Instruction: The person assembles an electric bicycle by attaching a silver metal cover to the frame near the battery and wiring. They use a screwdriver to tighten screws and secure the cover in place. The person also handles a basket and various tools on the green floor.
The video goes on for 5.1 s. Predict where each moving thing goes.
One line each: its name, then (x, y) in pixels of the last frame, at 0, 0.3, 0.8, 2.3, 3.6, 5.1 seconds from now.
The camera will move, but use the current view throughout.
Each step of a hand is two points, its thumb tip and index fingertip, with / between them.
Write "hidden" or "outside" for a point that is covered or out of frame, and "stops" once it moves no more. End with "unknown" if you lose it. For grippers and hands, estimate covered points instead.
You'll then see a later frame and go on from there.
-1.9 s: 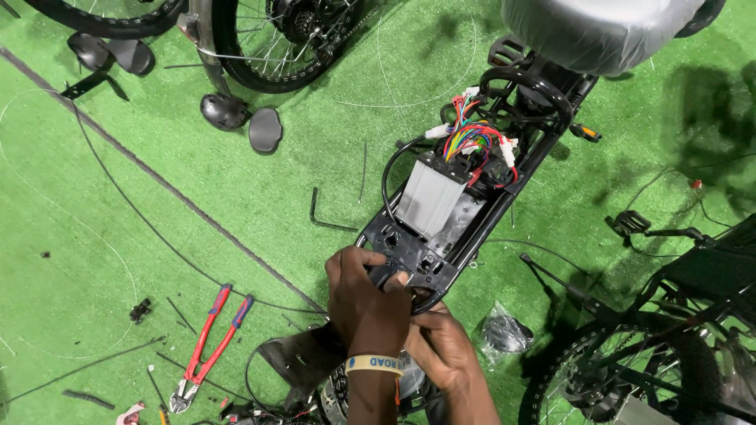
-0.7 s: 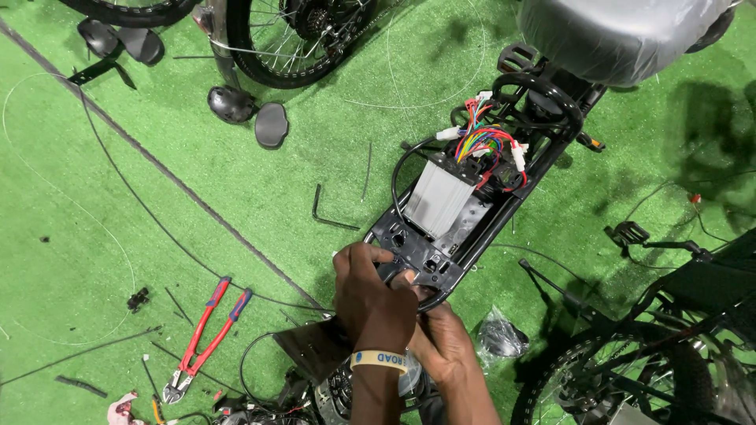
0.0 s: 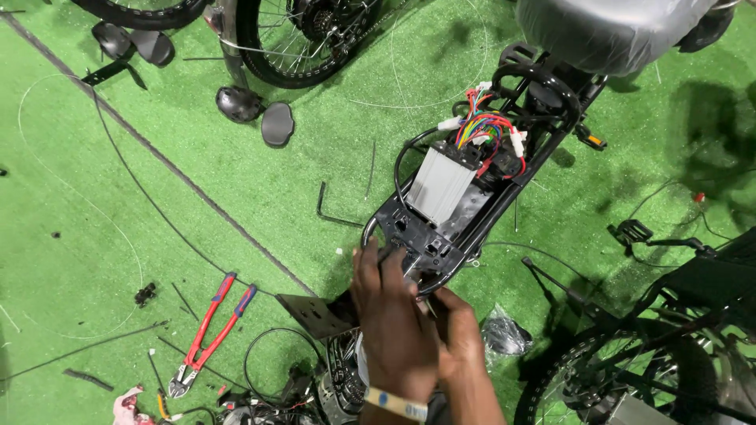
black metal plate bracket: (327, 314) (348, 292) (382, 238) (360, 129) (360, 129) (382, 254)
orange-handled screwdriver: hidden (390, 373) (390, 373) (349, 367) (512, 298) (455, 174)
left hand: (411, 301)/(399, 253) (372, 331)/(337, 353) (368, 292)/(338, 261) (321, 365)/(320, 357) (437, 300)/(449, 237) (420, 245)/(411, 237)
right hand: (440, 293)/(429, 289) (442, 274)/(449, 260) (414, 226)/(421, 229) (344, 378)/(355, 388) (511, 330)/(529, 315) (456, 185)/(441, 162)

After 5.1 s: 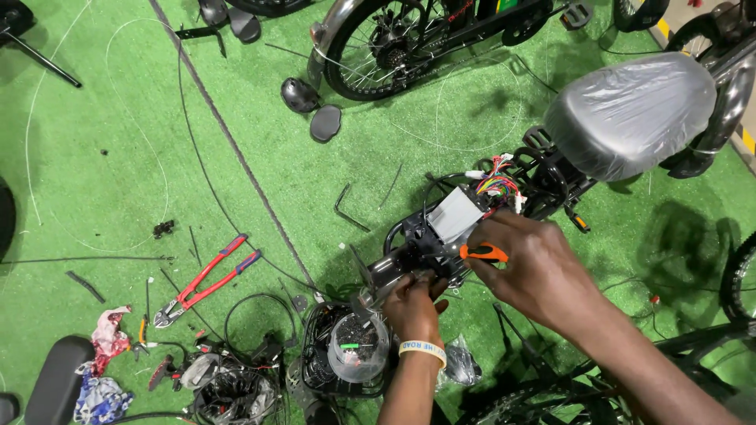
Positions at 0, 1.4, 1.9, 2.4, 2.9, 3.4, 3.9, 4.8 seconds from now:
black metal plate bracket: (382, 270) (387, 263) (384, 264) (384, 252) stops
orange-handled screwdriver: (475, 253) (474, 249) (437, 219) (436, 225) (434, 231) (433, 236) hidden hidden
left hand: (424, 281)/(418, 272) (407, 259)/(420, 264) (405, 256)/(414, 267) (408, 252)/(406, 257) (402, 263)/(404, 251) (412, 255)/(407, 264) (412, 254)/(402, 265) (414, 254)/(409, 262)
right hand: (480, 268)/(476, 251) (478, 264)/(477, 252) (436, 233)/(443, 219) (422, 228)/(433, 210) (426, 233)/(436, 225) (430, 244)/(437, 212) (429, 230)/(443, 223) (428, 223)/(440, 204)

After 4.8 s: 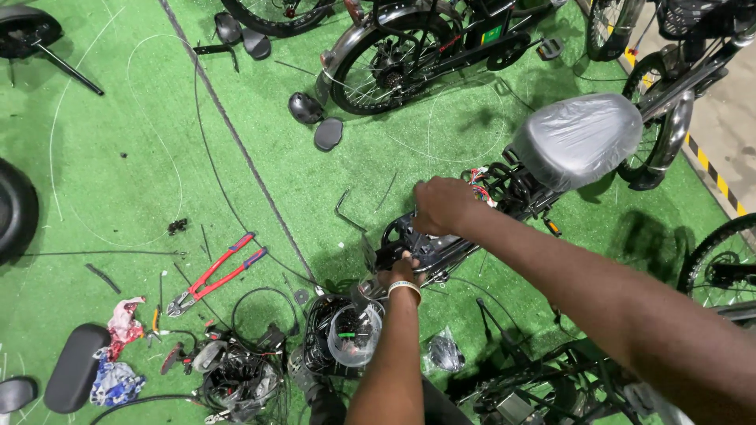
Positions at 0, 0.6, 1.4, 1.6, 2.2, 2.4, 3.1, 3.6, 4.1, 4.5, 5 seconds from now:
orange-handled screwdriver: hidden hidden hidden (425, 238) (427, 227) (435, 222) (435, 226) (437, 224) (435, 222) (437, 222) (429, 217)
left hand: (404, 254)/(399, 261) (407, 257)/(402, 264) (405, 254)/(400, 257) (403, 255)/(402, 262) (409, 260)/(400, 263) (404, 251)/(385, 261) (393, 247)/(376, 239) (377, 270)/(372, 243) (397, 245)/(389, 233) stops
right hand: (416, 222)/(428, 205) (443, 249)/(443, 237) (443, 237)/(448, 233) (430, 242)/(440, 233) (433, 230)/(437, 227) (436, 229)/(440, 229) (436, 230)/(439, 229) (439, 230)/(442, 225) (434, 229)/(443, 222) (430, 229)/(444, 222) (420, 209)/(435, 207)

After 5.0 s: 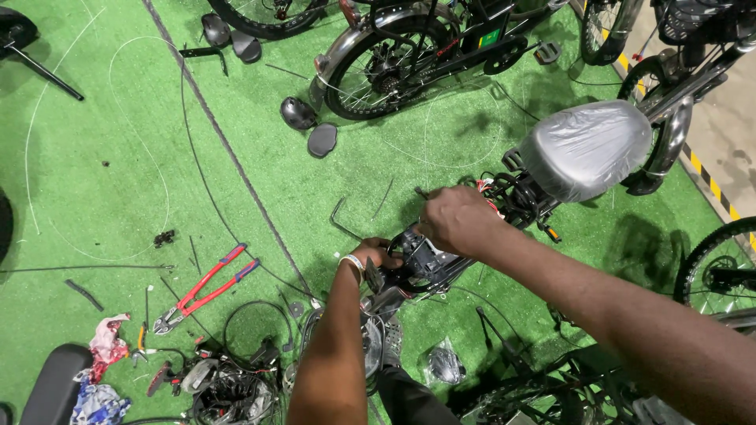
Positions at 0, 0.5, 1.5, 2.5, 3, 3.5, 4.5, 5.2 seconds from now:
black metal plate bracket: (380, 275) (381, 274) (382, 271) (385, 273) (384, 274) (386, 267) (377, 308) (377, 308)
orange-handled screwdriver: (432, 236) (423, 230) hidden hidden hidden hidden (415, 314) outside
left hand: (398, 266)/(392, 247) (399, 265)/(393, 246) (398, 260)/(393, 245) (398, 262)/(393, 244) (397, 265)/(394, 246) (400, 262)/(394, 242) (376, 246)/(385, 244) outside/(340, 424)
right hand: (424, 229)/(439, 226) (436, 219)/(445, 210) (427, 240)/(437, 229) (452, 238)/(439, 231) (437, 239)/(444, 229) (431, 222)/(441, 212) (422, 321)/(426, 303) outside

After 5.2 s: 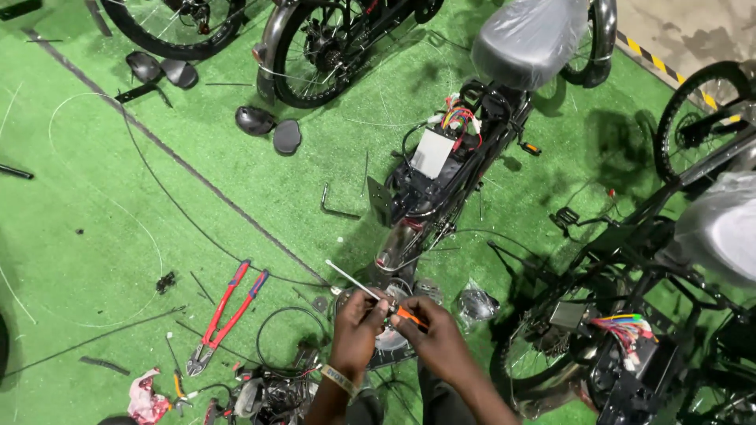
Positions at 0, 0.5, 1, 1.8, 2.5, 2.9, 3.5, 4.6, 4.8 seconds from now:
orange-handled screwdriver: (396, 309) (416, 360) (391, 311) (385, 301) stops
black wire basket with tub of screws: (378, 325) (378, 325) (378, 328) (384, 340) (351, 339) (329, 304) (317, 262) (257, 206) (255, 203)
left hand: (383, 305)/(388, 302) (380, 355)/(377, 331) (356, 324)/(337, 323) (337, 329)/(334, 335) (280, 358)/(284, 361) (246, 323)/(253, 326) (248, 255)/(245, 260) (191, 164)/(180, 172) (191, 164)/(178, 171)
right hand: (397, 324)/(399, 314) (411, 360)/(419, 362) (399, 311)/(397, 308) (399, 308)/(415, 303) (375, 289)/(391, 302) (350, 243)/(367, 260) (346, 204)/(353, 222) (288, 159)/(290, 177) (286, 158)/(288, 177)

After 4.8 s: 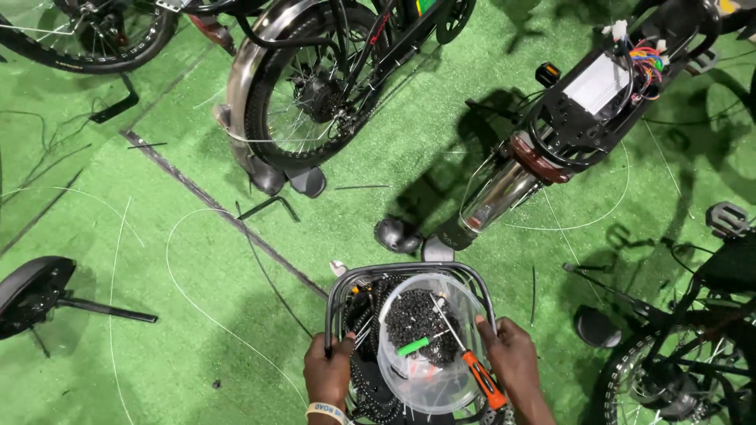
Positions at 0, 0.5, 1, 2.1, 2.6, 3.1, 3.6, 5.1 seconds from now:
orange-handled screwdriver: (470, 359) (470, 359) (470, 359) (470, 359) (470, 359) (470, 359) (470, 359) (451, 287)
black wire basket with tub of screws: (412, 348) (428, 354) (432, 358) (473, 327) (486, 284) (426, 279) stops
left hand: (348, 337)/(339, 355) (364, 338)/(356, 350) (366, 338)/(359, 352) (411, 330)/(407, 333) (444, 288)/(429, 278) (389, 301)/(365, 293) (424, 315)/(408, 300) (441, 325)/(433, 315)
right hand: (480, 322)/(490, 351) (497, 334)/(500, 361) (502, 342)/(503, 368) (516, 315)/(527, 327) (521, 282)/(534, 284) (456, 276)/(467, 264) (455, 281)/(460, 267) (449, 321)/(447, 305)

